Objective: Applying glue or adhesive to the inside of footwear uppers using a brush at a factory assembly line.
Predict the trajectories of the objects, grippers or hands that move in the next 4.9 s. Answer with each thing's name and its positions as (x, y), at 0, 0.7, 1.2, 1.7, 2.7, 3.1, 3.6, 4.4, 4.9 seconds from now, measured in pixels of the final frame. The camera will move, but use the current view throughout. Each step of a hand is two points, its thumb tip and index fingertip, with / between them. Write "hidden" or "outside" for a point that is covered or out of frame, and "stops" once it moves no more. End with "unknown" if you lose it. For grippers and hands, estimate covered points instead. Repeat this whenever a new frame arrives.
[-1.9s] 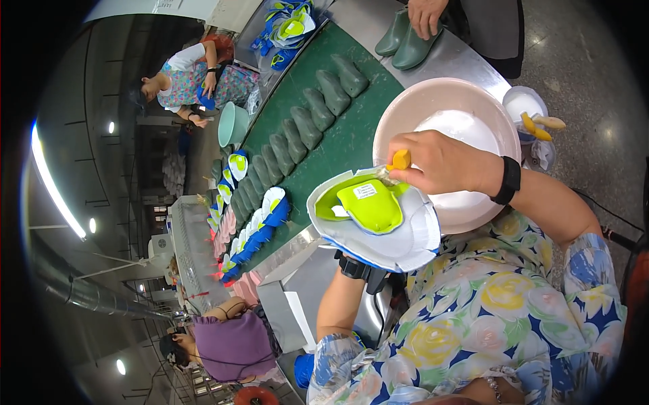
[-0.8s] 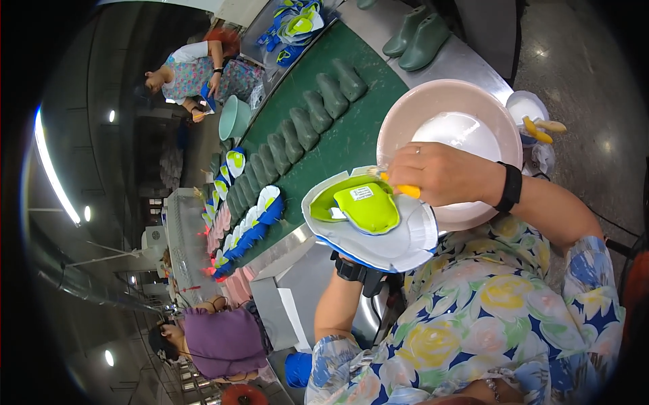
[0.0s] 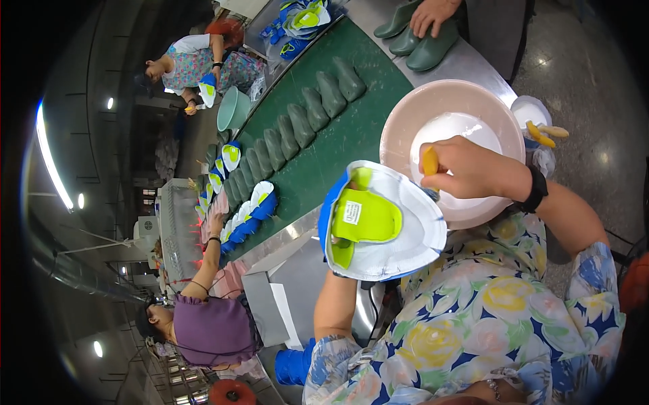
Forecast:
yellow-handled glue brush: (430, 170) (400, 131) (456, 145) (452, 140) (419, 174) (442, 144) (375, 117) (417, 150) (381, 175)
blue and lime shoe upper: (379, 221) (354, 200) (269, 198) (260, 200) stops
blue and lime shoe upper: hidden hidden hidden (345, 346) (306, 259) (245, 281) (351, 199) (343, 152) (383, 223)
blue and lime shoe upper: hidden hidden hidden hidden (321, 275) (303, 257) stops
left hand: (340, 195)/(362, 180) (335, 193)/(341, 179) (285, 198)/(274, 199) (335, 339)/(329, 343) (330, 275)/(320, 258) (247, 281)/(233, 271) (329, 183)/(328, 161) (330, 168)/(310, 154) (368, 193)/(376, 177)
right hand: (424, 176)/(432, 169) (395, 136)/(404, 128) (456, 134)/(459, 135) (449, 126)/(452, 128) (420, 184)/(421, 175) (442, 155)/(445, 145) (376, 134)/(384, 123) (406, 148)/(417, 153) (378, 188)/(374, 171)

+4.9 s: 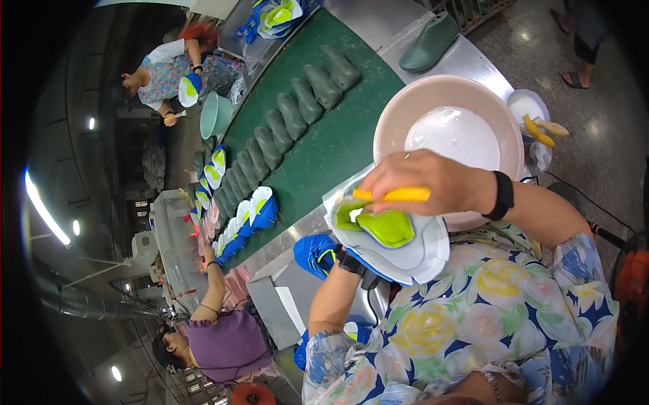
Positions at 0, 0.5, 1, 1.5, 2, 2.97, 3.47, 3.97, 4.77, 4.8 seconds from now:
yellow-handled glue brush: (385, 194) (414, 162) (374, 149) (435, 152) (420, 143) (423, 110) (438, 124) (442, 129) (429, 135) (430, 136)
blue and lime shoe upper: (385, 225) (387, 220) (366, 208) (259, 203) (276, 195) stops
blue and lime shoe upper: (317, 255) (317, 255) (317, 255) (317, 255) (312, 254) (380, 188) (370, 154) (361, 163) (407, 201) (403, 200)
left hand: (368, 198)/(374, 181) (363, 204)/(370, 186) (340, 185)/(347, 170) (268, 212)/(255, 213) (323, 268)/(318, 247) (322, 163)/(341, 148) (325, 167)/(321, 141) (330, 161)/(321, 144) (392, 178)/(391, 157) (392, 178)/(391, 157)
right hand: (383, 205)/(379, 191) (414, 173)/(413, 163) (376, 159)/(376, 146) (435, 152)/(434, 144) (419, 151)/(424, 145) (423, 130)/(427, 114) (430, 124)/(437, 128) (439, 134)/(438, 126) (429, 155)/(430, 141) (429, 154)/(430, 140)

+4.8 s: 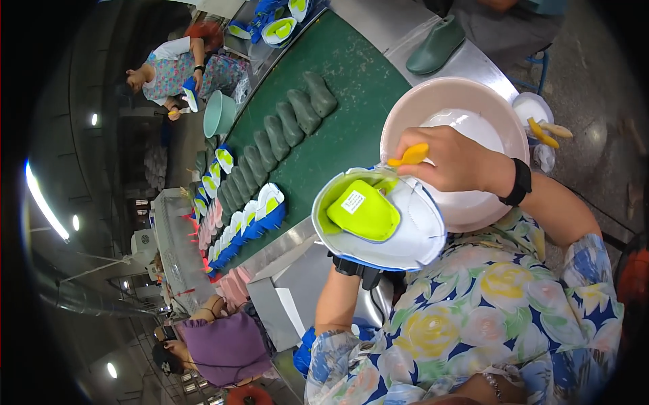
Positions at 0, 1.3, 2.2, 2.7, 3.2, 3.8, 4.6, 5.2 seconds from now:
yellow-handled glue brush: (406, 159) (389, 144) (462, 126) (475, 140) (469, 147) (479, 150) (448, 159) (417, 99)
blue and lime shoe upper: (378, 219) (358, 212) hidden hidden hidden hidden hidden hidden
blue and lime shoe upper: hidden hidden hidden hidden (365, 353) (288, 241) (371, 222) (377, 189)
stack of blue shoe uppers: hidden hidden (305, 364) (306, 363) (328, 356) (274, 291) (289, 291) (289, 291)
left hand: (375, 194)/(375, 173) (336, 189)/(350, 173) (292, 267)/(286, 265) (339, 341)/(313, 326) (323, 368)/(334, 359) (294, 258)/(289, 254) (365, 236)/(378, 225) (359, 179)/(354, 158)
right hand: (404, 176)/(405, 163) (387, 151)/(392, 135) (459, 118)/(463, 119) (474, 135)/(477, 134) (466, 142)/(470, 140) (478, 149)/(480, 144) (450, 169)/(449, 159) (417, 117)/(420, 100)

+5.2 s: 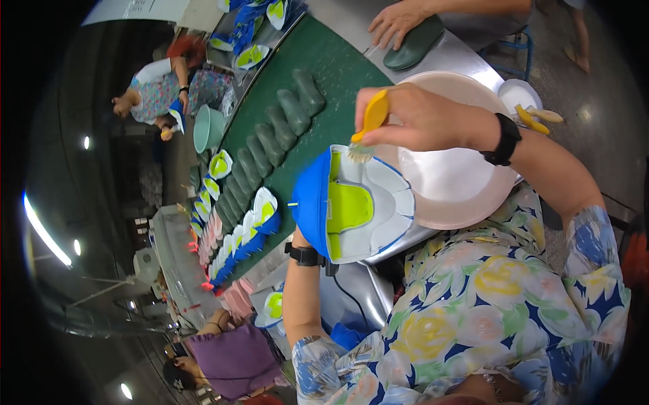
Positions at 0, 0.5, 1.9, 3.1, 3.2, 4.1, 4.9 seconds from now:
yellow-handled glue brush: (368, 126) (410, 120) (405, 191) (446, 119) (454, 129) (462, 136) (432, 152)
blue and lime shoe upper: (352, 204) (341, 169) (397, 213) (307, 175) (289, 186) (281, 201) (281, 201)
stack of blue shoe uppers: (273, 307) (273, 307) (273, 307) (273, 307) (273, 307) (280, 311) (317, 298)
left hand: (334, 196)/(328, 175) (327, 182)/(331, 157) (381, 193)/(402, 177) (316, 192)/(311, 187) (294, 194)/(293, 189) (325, 285)/(325, 285) (332, 243)/(331, 230)
right hand: (369, 144)/(372, 125) (401, 123)/(417, 126) (415, 190)/(409, 186) (449, 124)/(448, 115) (457, 133)/(455, 125) (464, 140)/(463, 133) (435, 165)/(438, 157)

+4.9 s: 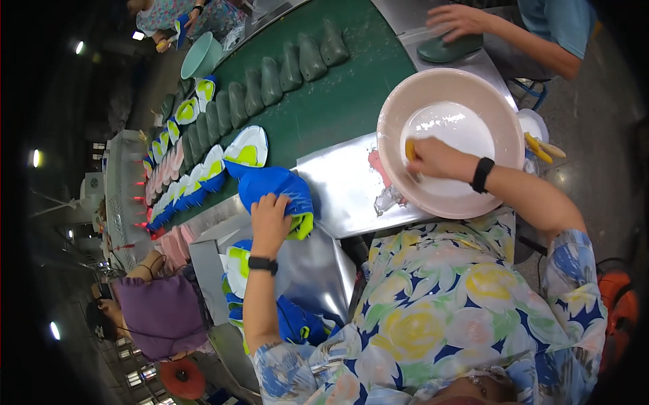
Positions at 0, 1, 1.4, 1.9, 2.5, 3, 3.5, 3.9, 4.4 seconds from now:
yellow-handled glue brush: (411, 153) (408, 154) (454, 123) (456, 97) (437, 131) (445, 149) (422, 142) (448, 118) (471, 125)
blue and lime shoe upper: (274, 194) (199, 239) (280, 193) (355, 150) (344, 127) (371, 189) (384, 188) (384, 182) (293, 130)
blue and lime shoe upper: (296, 218) (342, 199) stops
left hand: (282, 215)/(284, 201) (188, 241)/(186, 229) (190, 221)/(190, 205) (269, 152)/(277, 133) (338, 143)/(349, 127) (351, 149)/(370, 134) (374, 157)/(394, 146) (353, 151)/(373, 142) (280, 155)/(268, 142)
right hand: (411, 167)/(415, 159) (410, 171)/(411, 159) (453, 136)/(453, 125) (452, 109)/(461, 101) (433, 126)/(432, 134) (439, 166)/(447, 153) (426, 153)/(429, 146) (445, 136)/(451, 123) (471, 127)/(475, 125)

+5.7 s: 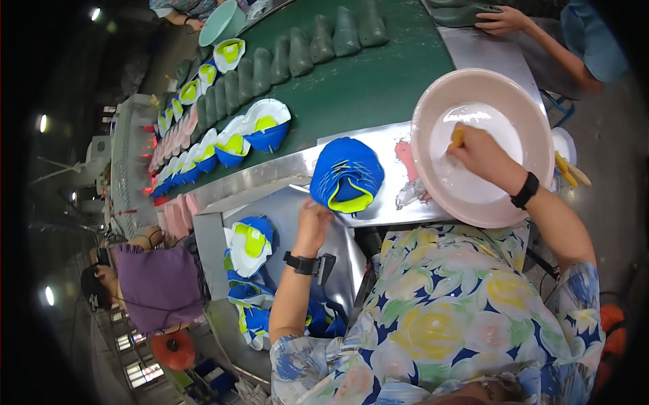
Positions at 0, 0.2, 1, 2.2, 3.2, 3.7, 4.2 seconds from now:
yellow-handled glue brush: (456, 142) (446, 150) (503, 94) (463, 154) (488, 141) (500, 119) (513, 130)
blue and lime shoe upper: (347, 176) (355, 173) (382, 133) (414, 184) (393, 167) (345, 119) (292, 102)
left hand: (328, 210)/(334, 197) (335, 179)/(341, 154) (369, 128)/(366, 111) (410, 144)/(437, 141) (374, 166)/(382, 149) (332, 137)/(325, 122) (267, 181)/(238, 178)
right hand: (450, 150)/(457, 143) (446, 159)/(448, 150) (497, 101)/(508, 100) (464, 168)/(469, 157) (485, 151)/(491, 139) (500, 116)/(501, 114) (514, 122)/(517, 124)

